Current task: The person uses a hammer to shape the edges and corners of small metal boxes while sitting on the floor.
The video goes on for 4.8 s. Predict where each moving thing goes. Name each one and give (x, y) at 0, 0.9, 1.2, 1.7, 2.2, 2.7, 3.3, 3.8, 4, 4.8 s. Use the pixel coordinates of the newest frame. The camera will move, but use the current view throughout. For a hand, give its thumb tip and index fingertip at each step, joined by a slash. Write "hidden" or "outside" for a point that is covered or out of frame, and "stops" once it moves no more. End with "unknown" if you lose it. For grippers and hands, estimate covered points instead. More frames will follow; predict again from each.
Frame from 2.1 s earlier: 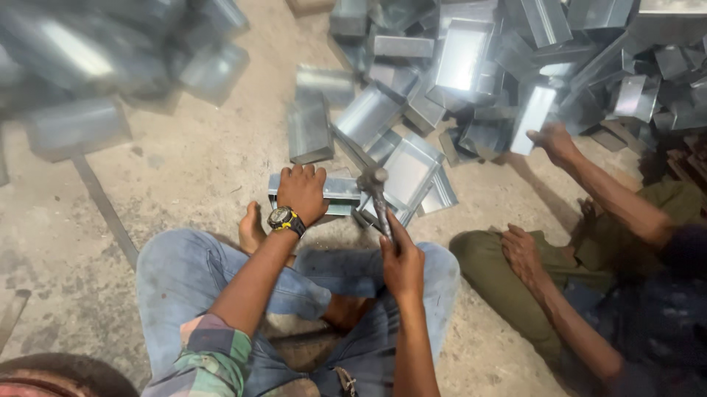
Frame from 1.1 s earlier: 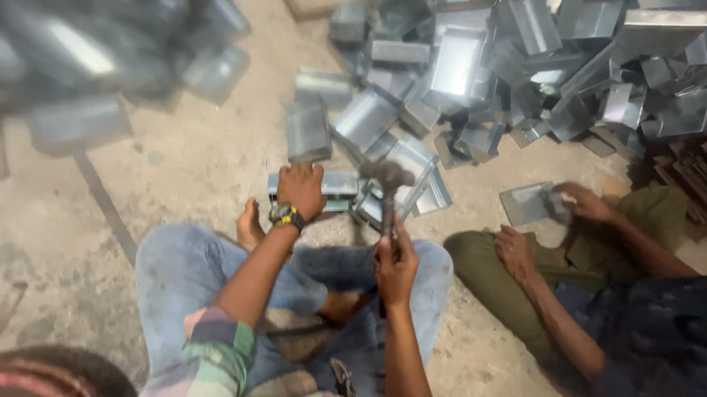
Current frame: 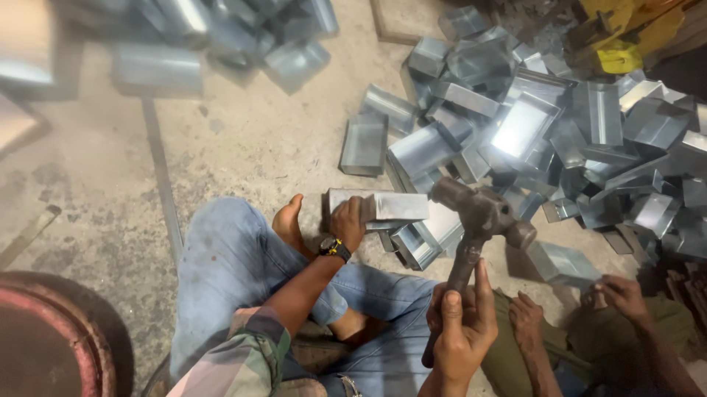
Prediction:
ball-peen hammer: (471, 245) (518, 272) (528, 290) (427, 233) (420, 234) (423, 229) (397, 215) (403, 227) (451, 248) (427, 231)
sheet metal box with green mark: (392, 210) (390, 218) (381, 219) (380, 212) (376, 209) (379, 210) (388, 211) (388, 209) (390, 208) (384, 205)
left hand: (360, 218)/(359, 200) (381, 213)/(385, 202) (343, 217)/(337, 200) (342, 216)/(340, 202) (344, 216)/(342, 201) (347, 216)/(343, 200) (349, 216)/(345, 196) (347, 214)/(347, 197) (347, 215)/(347, 199) (351, 204)/(349, 186)
right hand: (452, 291)/(479, 261) (488, 311)/(522, 290) (487, 321)/(529, 301) (406, 278)/(430, 254) (406, 276)/(424, 252) (412, 273)/(431, 246) (405, 254)/(411, 225) (399, 271)/(413, 248) (416, 281)/(437, 264) (413, 271)/(434, 249)

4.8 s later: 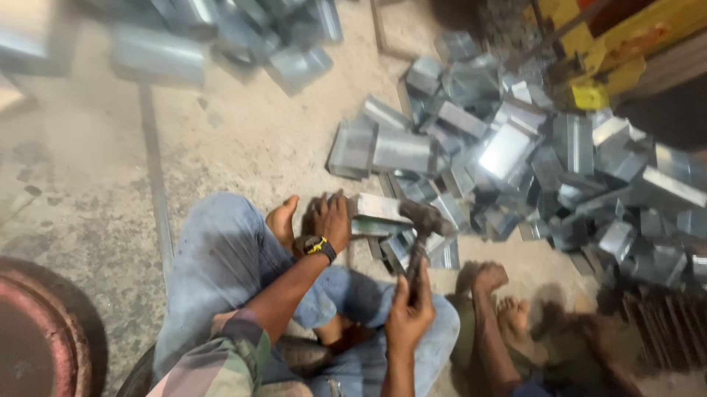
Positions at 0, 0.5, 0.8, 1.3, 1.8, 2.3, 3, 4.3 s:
ball-peen hammer: (420, 243) (421, 243) (441, 273) (458, 277) (414, 254) (509, 278) (447, 236) (409, 252)
sheet metal box with green mark: (378, 215) (381, 221) (365, 220) (367, 232) (366, 225) (393, 229) (394, 227) (364, 222)
left hand: (346, 211)/(346, 193) (374, 209)/(377, 201) (341, 215)/(336, 190) (355, 227)/(361, 218) (358, 223)/(363, 215) (360, 236)/(360, 217) (360, 236)/(359, 218) (358, 220)/(363, 197)
right hand: (403, 280)/(424, 260) (411, 280)/(434, 262) (421, 301)/(442, 288) (434, 310)/(456, 295) (402, 282)/(422, 268) (471, 311)/(508, 290) (424, 278)/(441, 255) (393, 279)/(406, 264)

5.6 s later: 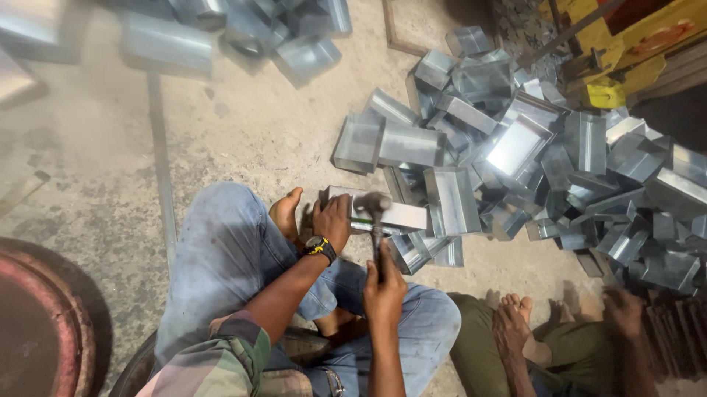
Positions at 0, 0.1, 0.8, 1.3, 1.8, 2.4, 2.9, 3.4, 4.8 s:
ball-peen hammer: (376, 228) (388, 235) (430, 259) (421, 266) (417, 265) (448, 280) (452, 285) (447, 275) (476, 285)
sheet metal box with green mark: (387, 216) (389, 219) (364, 201) outside hidden hidden hidden hidden hidden
sheet metal box: (453, 201) (453, 201) (453, 201) (453, 201) (453, 201) (455, 215) (386, 219) (366, 218) (367, 213)
left hand: (344, 213)/(347, 198) (344, 214)/(347, 199) (341, 202)/(338, 202) (296, 11)/(285, 11) (347, 190)/(336, 191) (436, 205)/(445, 199) (386, 242)/(388, 242) (390, 220)/(380, 184) (372, 209)/(375, 174)
right hand: (379, 264)/(394, 242) (378, 266)/(392, 245) (407, 281)/(430, 270) (397, 290)/(422, 279) (400, 290)/(419, 277) (423, 305)/(441, 297) (429, 308)/(444, 296) (424, 302)/(446, 292) (434, 300)/(461, 290)

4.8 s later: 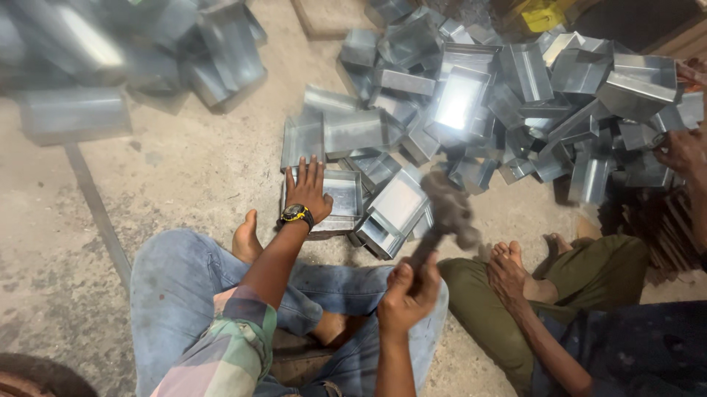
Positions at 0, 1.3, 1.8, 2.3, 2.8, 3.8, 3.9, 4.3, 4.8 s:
ball-peen hammer: (435, 236) (395, 231) (421, 223) (392, 221) (385, 213) (430, 238) (392, 219) (479, 222) (461, 174)
sheet metal box: (328, 200) (329, 219) (330, 196) (327, 193) (328, 217) (333, 207) (331, 205) (352, 194) (359, 194)
left hand: (327, 195)/(319, 160) (317, 197)/(314, 186) (333, 202)/(314, 159) (332, 198)/(313, 157) (329, 236)/(313, 193) (331, 210)/(330, 193) (328, 208)/(329, 192) (328, 209)/(324, 190) (336, 215)/(326, 199)
right hand: (400, 264)/(423, 246) (387, 257)/(399, 241) (405, 261)/(423, 241) (386, 247)/(398, 229) (378, 247)/(390, 227) (405, 264)/(412, 243) (387, 248)/(396, 232) (449, 267)/(456, 243) (434, 207)/(431, 211)

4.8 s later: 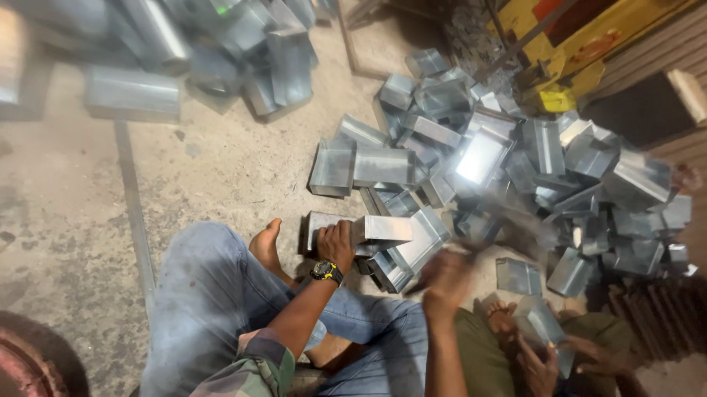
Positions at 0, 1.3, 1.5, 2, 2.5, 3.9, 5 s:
ball-peen hammer: (488, 235) (418, 222) (462, 216) (408, 235) (412, 249) (468, 269) (366, 242)
sheet metal box: (381, 232) (383, 230) (382, 228) (383, 233) (365, 228) (355, 234) (359, 232)
left hand: (353, 246)/(349, 229) (347, 241)/(346, 229) (348, 239)/(347, 228) (345, 232)/(347, 225) (346, 229)/(349, 221) (316, 238)/(313, 215) (315, 231)/(313, 216)
right hand: (459, 258)/(452, 262) (416, 255)/(426, 244) (458, 265)/(470, 246) (413, 271)/(423, 255) (411, 282)/(422, 269) (430, 294)/(445, 278) (370, 272)/(379, 249)

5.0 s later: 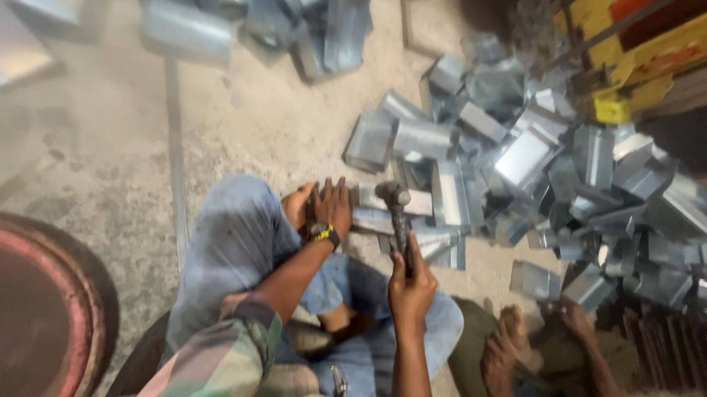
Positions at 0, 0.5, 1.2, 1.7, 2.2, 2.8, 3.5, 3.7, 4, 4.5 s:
ball-peen hammer: (399, 223) (425, 215) (404, 225) (377, 217) (410, 235) (467, 276) (440, 268) (417, 250) (404, 243) (460, 248)
sheet metal box: (389, 210) (383, 204) (384, 205) (385, 203) (380, 203) (377, 205) (343, 199) (343, 198) (351, 201) (355, 253)
left hand: (344, 203)/(345, 187) (342, 203)/(341, 182) (343, 201)/(342, 188) (341, 200)/(340, 186) (341, 206)/(334, 197) (380, 202)/(386, 179) (347, 170)/(345, 168) (344, 175)/(342, 172) (354, 182)/(347, 178) (349, 228)/(344, 227)
right hand: (398, 253)/(411, 232) (408, 247)/(426, 226) (397, 259)/(413, 239) (383, 253)/(395, 230) (399, 269)/(420, 252) (442, 299)/(465, 291) (427, 298)/(447, 285) (406, 279)/(424, 262) (397, 273)/(413, 255) (438, 282)/(462, 264)

